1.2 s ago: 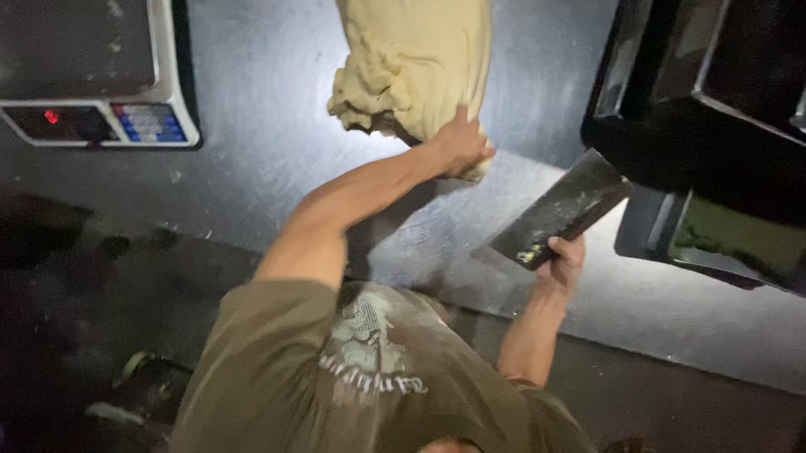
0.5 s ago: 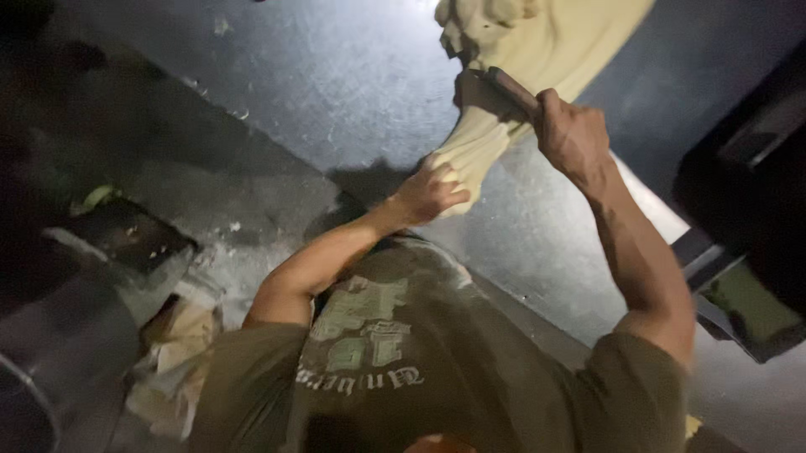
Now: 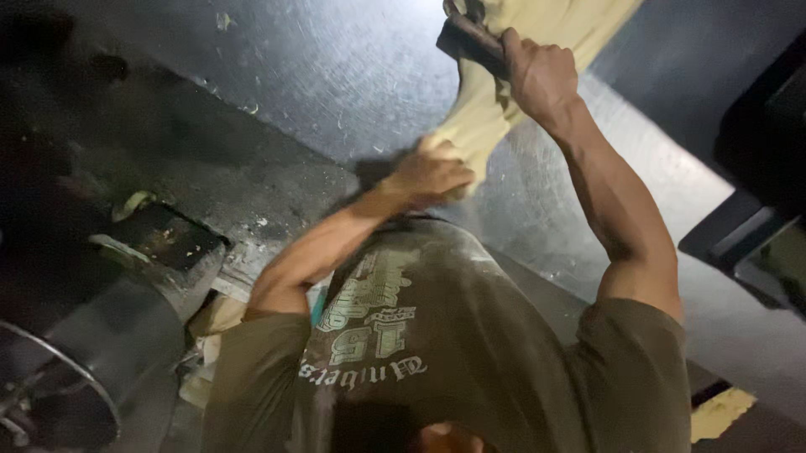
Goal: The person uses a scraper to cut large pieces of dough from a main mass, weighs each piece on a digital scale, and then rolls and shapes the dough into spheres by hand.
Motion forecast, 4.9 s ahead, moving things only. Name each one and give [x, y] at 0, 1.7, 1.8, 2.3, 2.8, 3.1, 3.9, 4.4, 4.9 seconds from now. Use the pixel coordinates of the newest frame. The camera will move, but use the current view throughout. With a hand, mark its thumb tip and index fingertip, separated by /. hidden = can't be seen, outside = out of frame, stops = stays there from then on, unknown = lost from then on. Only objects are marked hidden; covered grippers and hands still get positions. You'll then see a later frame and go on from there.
metal dough scraper: [476, 40] [505, 197] [524, 196] [550, 175] [550, 175] [550, 175] [535, 202] [568, 251] [279, 199]
large mass of dough: [554, 25] outside outside outside [502, 29] [469, 88] [426, 141] [432, 124] [440, 121]
left hand: [465, 180]/[473, 176] outside outside outside outside [408, 146]/[408, 104] [409, 136]/[419, 85] [366, 107]/[378, 43] [370, 128]/[383, 94]
right hand: [511, 69]/[516, 49] [527, 189]/[542, 192] [547, 185]/[561, 181] outside outside [461, 154]/[484, 129] [554, 180]/[600, 178] [593, 245]/[634, 242] [344, 201]/[385, 193]

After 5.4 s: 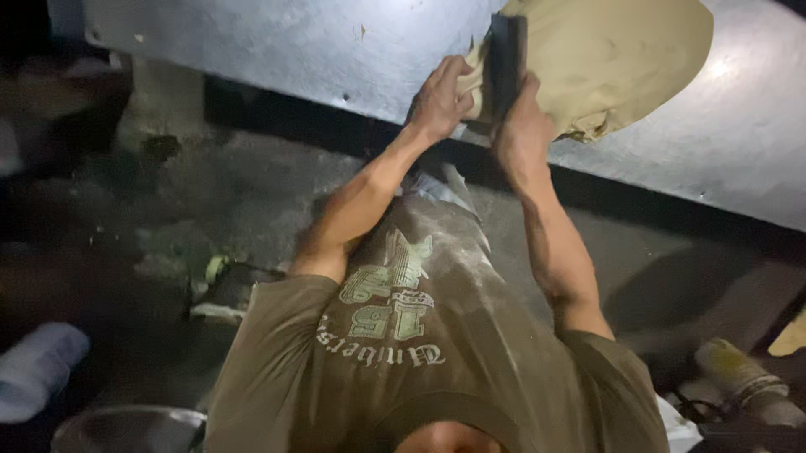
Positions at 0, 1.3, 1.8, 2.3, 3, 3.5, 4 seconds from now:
metal dough scraper: [506, 65] [464, 10] [459, 60] [490, 101] [545, 114] [595, 148] [624, 152]
small scrap of dough: [474, 78] [437, 78] hidden hidden hidden hidden hidden
left hand: [468, 93]/[466, 69] [433, 108]/[432, 62] unknown
right hand: [511, 105]/[526, 70] [468, 58]/[489, 23] [463, 103]/[502, 81] [489, 125]/[536, 107] [547, 115]/[582, 84] [581, 145]/[620, 120] [599, 161]/[634, 144]

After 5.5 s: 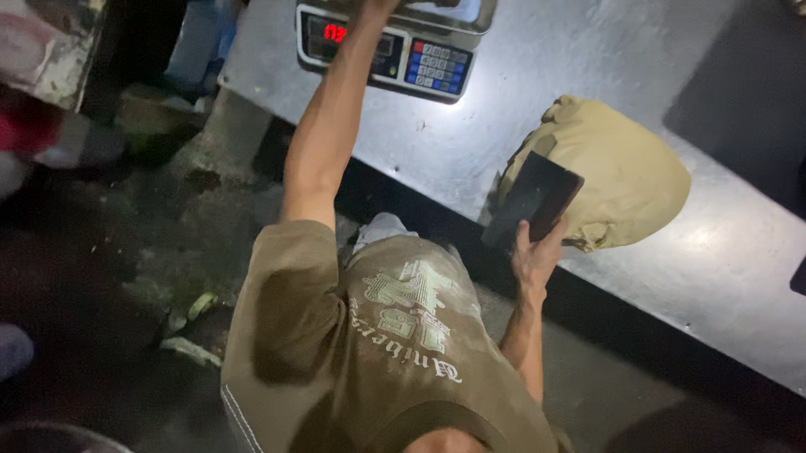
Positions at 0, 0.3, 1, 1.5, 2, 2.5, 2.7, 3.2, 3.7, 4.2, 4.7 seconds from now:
metal dough scraper: [534, 204] [540, 212] [504, 184] [581, 201] [622, 180] [633, 178] stops
portion of pale dough: hidden hidden hidden hidden hidden outside outside outside outside [572, 280] outside
right hand: [524, 222]/[555, 211] [529, 231]/[560, 222] [505, 215]/[530, 200] [582, 222]/[618, 213] [598, 165]/[616, 147] outside outside outside [594, 9]/outside [598, 313]/[643, 308] outside

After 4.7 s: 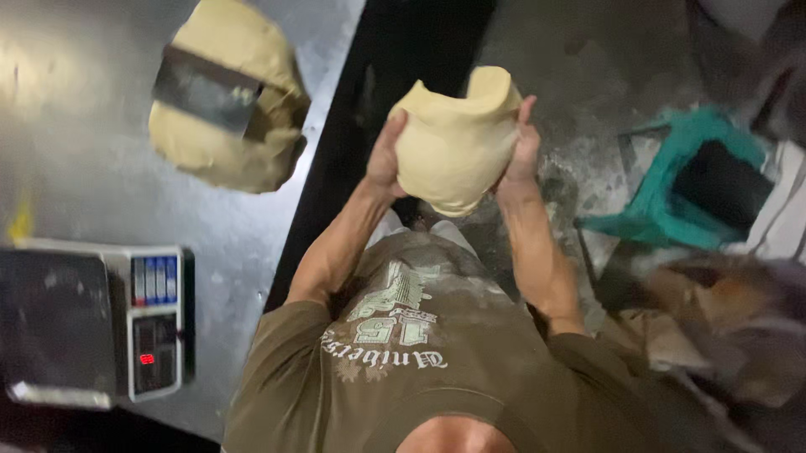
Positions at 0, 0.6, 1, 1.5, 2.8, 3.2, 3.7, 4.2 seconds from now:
portion of pale dough: [456, 143] outside outside outside outside outside outside outside
left hand: [406, 118]/[441, 112] outside outside outside outside outside outside outside
right hand: [531, 103]/[484, 91] outside outside outside outside outside outside outside

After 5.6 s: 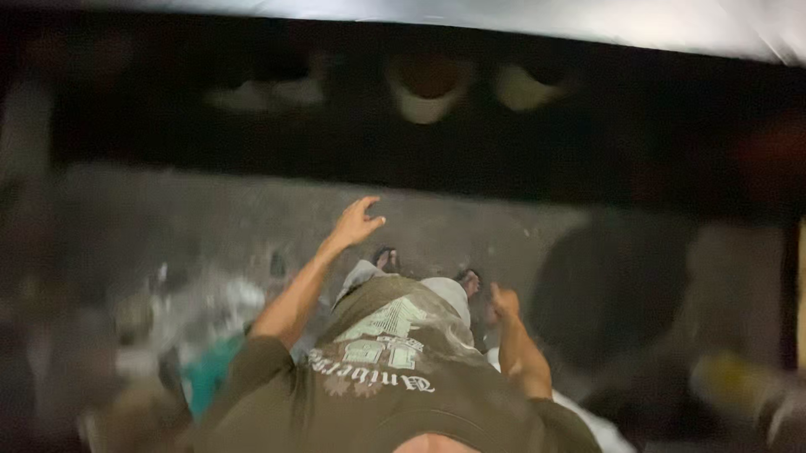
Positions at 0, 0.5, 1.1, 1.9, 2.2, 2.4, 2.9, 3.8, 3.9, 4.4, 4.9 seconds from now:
left hand: [383, 220]/[376, 197] [261, 200]/[252, 190] [110, 155]/[99, 159] outside outside outside outside outside outside outside outside
right hand: [485, 270]/[486, 296] [334, 144]/[341, 147] outside outside outside outside outside outside outside outside outside

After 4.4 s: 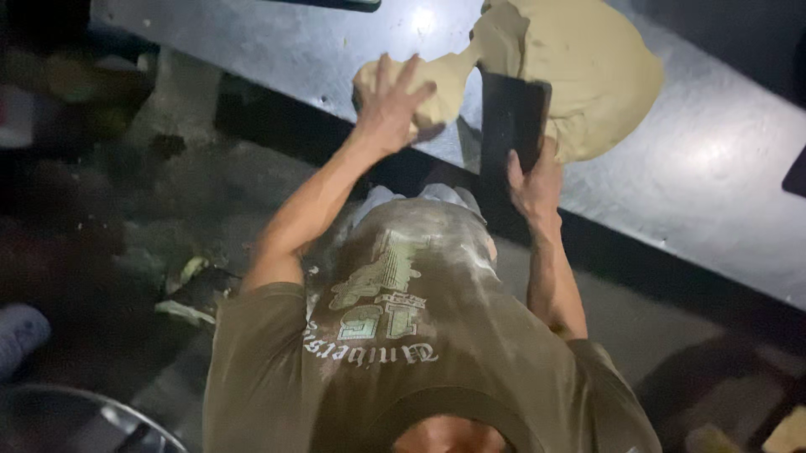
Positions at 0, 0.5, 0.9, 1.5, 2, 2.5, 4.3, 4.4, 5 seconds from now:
metal dough scraper: [515, 126] [576, 104] [526, 74] [542, 126] [626, 157] [618, 123] [508, 79] [535, 74] [577, 66]
portion of pale dough: [413, 91] [370, 121] outside outside stops
left hand: [412, 137]/[428, 85] [356, 137]/[339, 98] outside outside [549, 55]/[558, 1] [537, 108]/[564, 81] outside outside [427, 118]/[419, 109]
right hand: [513, 151]/[537, 136] [571, 131]/[595, 118] [524, 101]/[546, 90] [529, 147]/[551, 138] [611, 178]/[639, 169] [605, 148]/[631, 129] [507, 100]/[528, 88] [535, 93]/[557, 82] [584, 74]/[588, 77]

